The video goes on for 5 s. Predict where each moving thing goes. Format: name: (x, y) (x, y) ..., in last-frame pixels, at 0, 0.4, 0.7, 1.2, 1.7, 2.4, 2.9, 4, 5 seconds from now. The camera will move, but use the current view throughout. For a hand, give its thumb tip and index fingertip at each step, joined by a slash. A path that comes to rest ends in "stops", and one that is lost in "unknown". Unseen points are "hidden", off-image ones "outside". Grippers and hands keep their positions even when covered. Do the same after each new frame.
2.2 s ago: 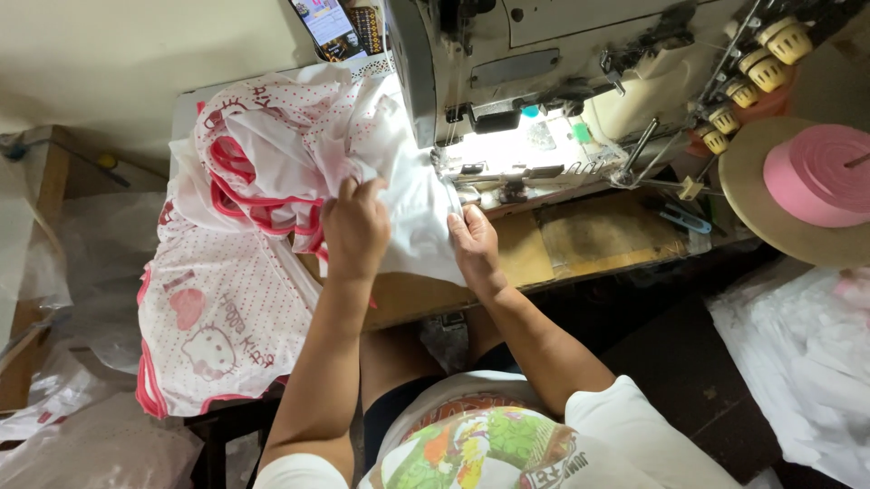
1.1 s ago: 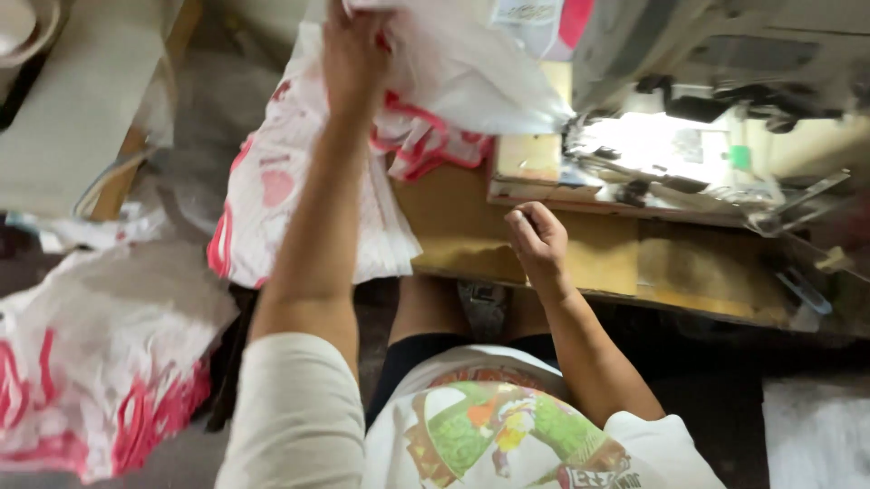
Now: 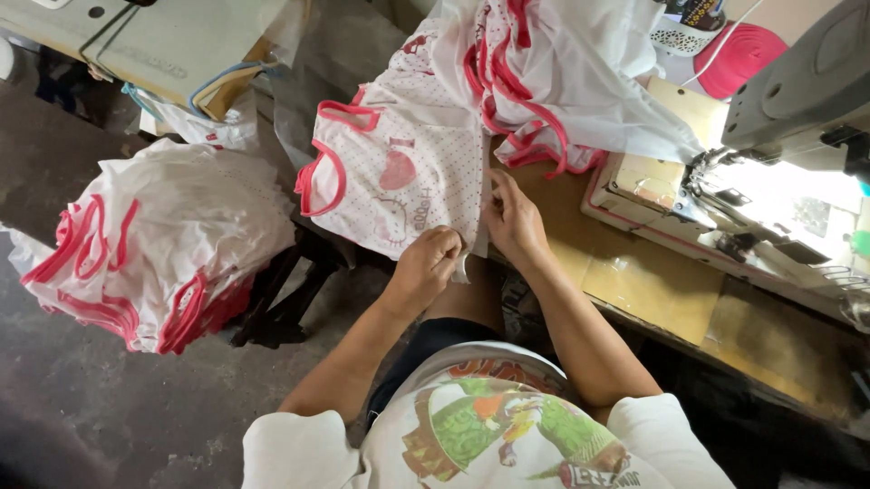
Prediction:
white Hello Kitty top with pink trim: (401, 179) (400, 169) (390, 151) (476, 62) (454, 81) stops
white Hello Kitty top with pink trim: hidden hidden (454, 170) (454, 170) (408, 150) (456, 145) (615, 287) (654, 231) (690, 224)
left hand: (449, 261)/(450, 263) (408, 199)/(407, 198) (393, 120)/(389, 125) (461, 55)/(456, 61) (469, 228)/(471, 220) (345, 166)/(352, 160) (506, 175)/(509, 172) (679, 213)/(696, 198) (579, 193)/(593, 192)
right hand: (486, 206)/(490, 168) (529, 207)/(531, 186) (527, 208)/(530, 190) (527, 208)/(526, 193) (528, 201)/(526, 189) (523, 156)/(508, 165) (701, 223)/(694, 237) (657, 233)/(646, 236) (667, 221)/(657, 232)

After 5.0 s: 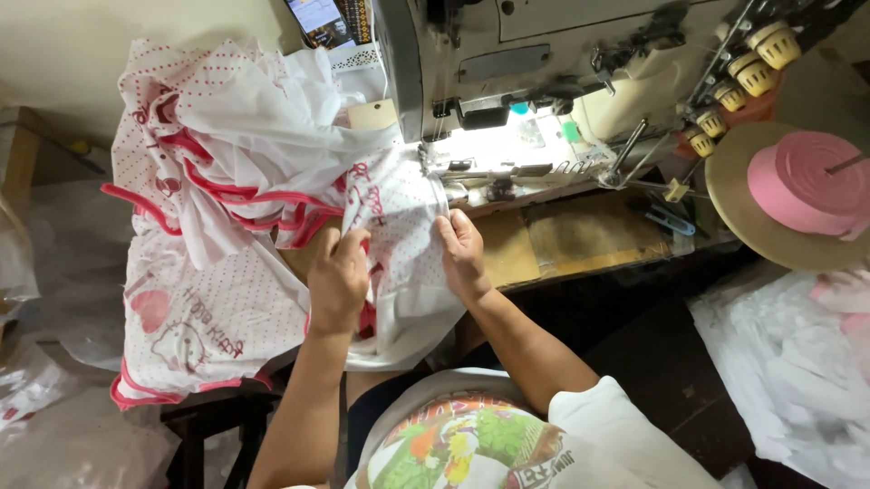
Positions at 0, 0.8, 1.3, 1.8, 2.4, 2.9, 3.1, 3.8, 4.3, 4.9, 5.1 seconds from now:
white Hello Kitty top with pink trim: (397, 251) (383, 231) (399, 239) (400, 241) (398, 240) (392, 218) (391, 200) (359, 194) (342, 168) stops
white Hello Kitty top with pink trim: (204, 319) (204, 319) (204, 319) (204, 319) (204, 319) (204, 319) (204, 319) (204, 319) (193, 317) (178, 304) (310, 402)
left hand: (356, 246)/(366, 237) (385, 303)/(400, 281) (389, 320)/(409, 282) (397, 322)/(417, 295) (396, 314)/(412, 286) (381, 266)/(396, 238) (370, 218)/(372, 204) (337, 213)/(339, 193) (301, 328)/(286, 319) (110, 368)/(117, 369) outside
right hand: (439, 217)/(438, 231) (441, 212)/(439, 225) (454, 235)/(457, 217) (458, 230)/(446, 237) (453, 232)/(452, 242) (444, 218)/(444, 230) (441, 214)/(439, 225) (438, 226)/(434, 233) (324, 283)/(318, 280) (245, 289)/(225, 258) (425, 400)/(401, 370)

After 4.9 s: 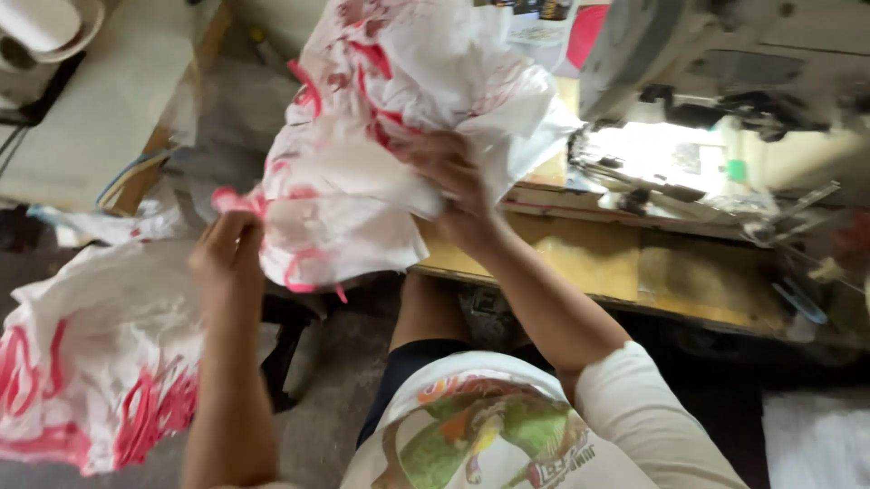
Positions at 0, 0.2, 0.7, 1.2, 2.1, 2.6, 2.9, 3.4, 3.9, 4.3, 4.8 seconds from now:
white Hello Kitty top with pink trim: (340, 190) (473, 308) (597, 310) (512, 270) (521, 257) (515, 254) (526, 250) (511, 223) (512, 214) (516, 199) (514, 199)
left hand: (256, 224)/(261, 227) (363, 367)/(369, 372) (544, 278)/(533, 279) (517, 180)/(531, 156) (555, 172)/(582, 174) (579, 210)/(585, 169) (575, 193)/(580, 165) (461, 185)/(477, 179) (460, 135)/(472, 120) (490, 273)/(501, 267) (482, 241)/(508, 227)
right hand: (410, 197)/(401, 164) (584, 347)/(554, 316) (618, 247)/(611, 242) (577, 201)/(576, 198) (577, 215)/(567, 229) (572, 225)/(563, 234) (580, 207)/(570, 217) (568, 212)/(562, 224) (571, 210)/(564, 220) (575, 206)/(569, 216) (578, 209)/(571, 220)

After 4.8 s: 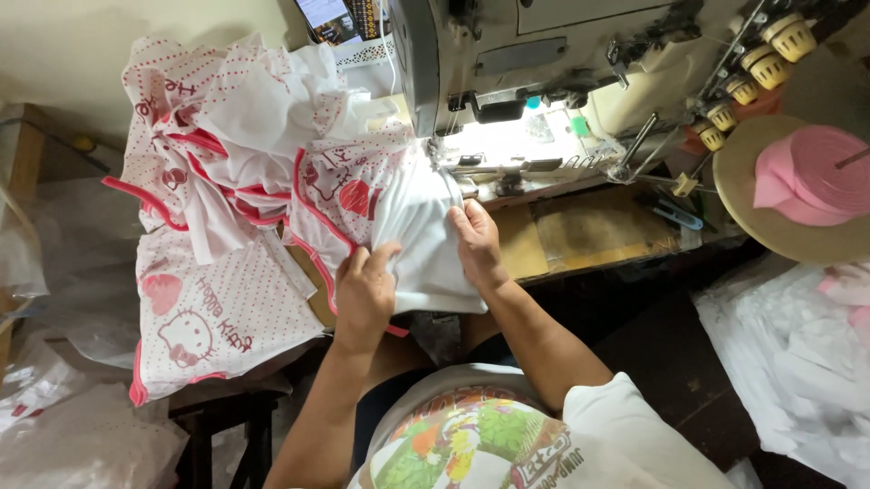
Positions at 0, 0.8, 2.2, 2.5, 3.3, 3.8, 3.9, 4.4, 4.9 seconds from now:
white Hello Kitty top with pink trim: (387, 224) (369, 183) (336, 173) stops
white Hello Kitty top with pink trim: (217, 312) (217, 312) (195, 300) (336, 361) (407, 272) (408, 277) (396, 271) (392, 268) (411, 252)
left hand: (378, 273)/(397, 250) (440, 219)/(448, 196) (179, 338)/(173, 318) (265, 405)/(279, 389) (415, 192)/(427, 184) (435, 184)/(438, 184) (440, 205)/(439, 193) (456, 208)/(438, 173) (383, 277)/(388, 273)
right hand: (458, 205)/(457, 218) (449, 198)/(447, 215) (246, 268)/(237, 266) (554, 289)/(546, 295) (444, 212)/(454, 197) (444, 214)/(440, 227) (443, 221)/(442, 233) (458, 196)/(445, 219) (473, 214)/(472, 207)

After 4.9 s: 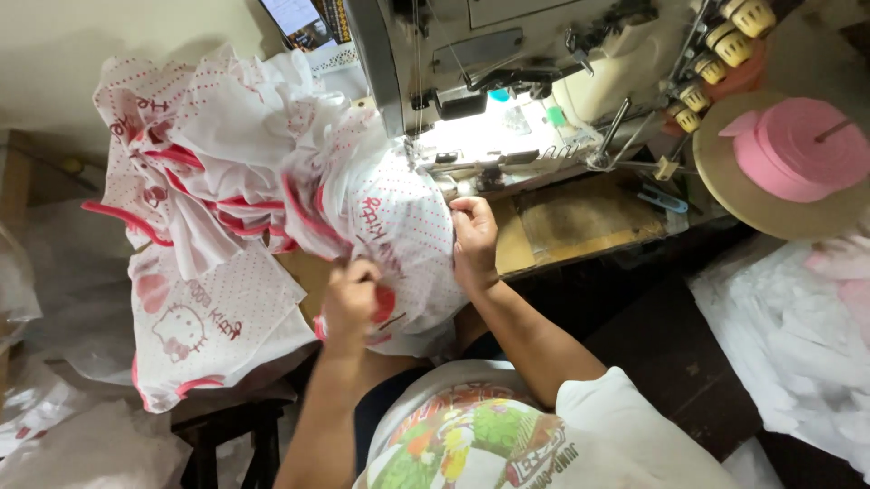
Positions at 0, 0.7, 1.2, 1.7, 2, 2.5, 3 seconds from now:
white Hello Kitty top with pink trim: (394, 251) (389, 253) (385, 230) (379, 228) (382, 215) (370, 188) (349, 175)
left hand: (369, 278)/(374, 274) (341, 240)/(354, 218) (337, 183)/(328, 152) (360, 260)/(380, 243) (350, 227)/(366, 208) (337, 183)/(338, 161) (425, 212)/(425, 191)
right hand: (454, 210)/(452, 203) (434, 221)/(432, 236) (433, 203)/(432, 218) stops

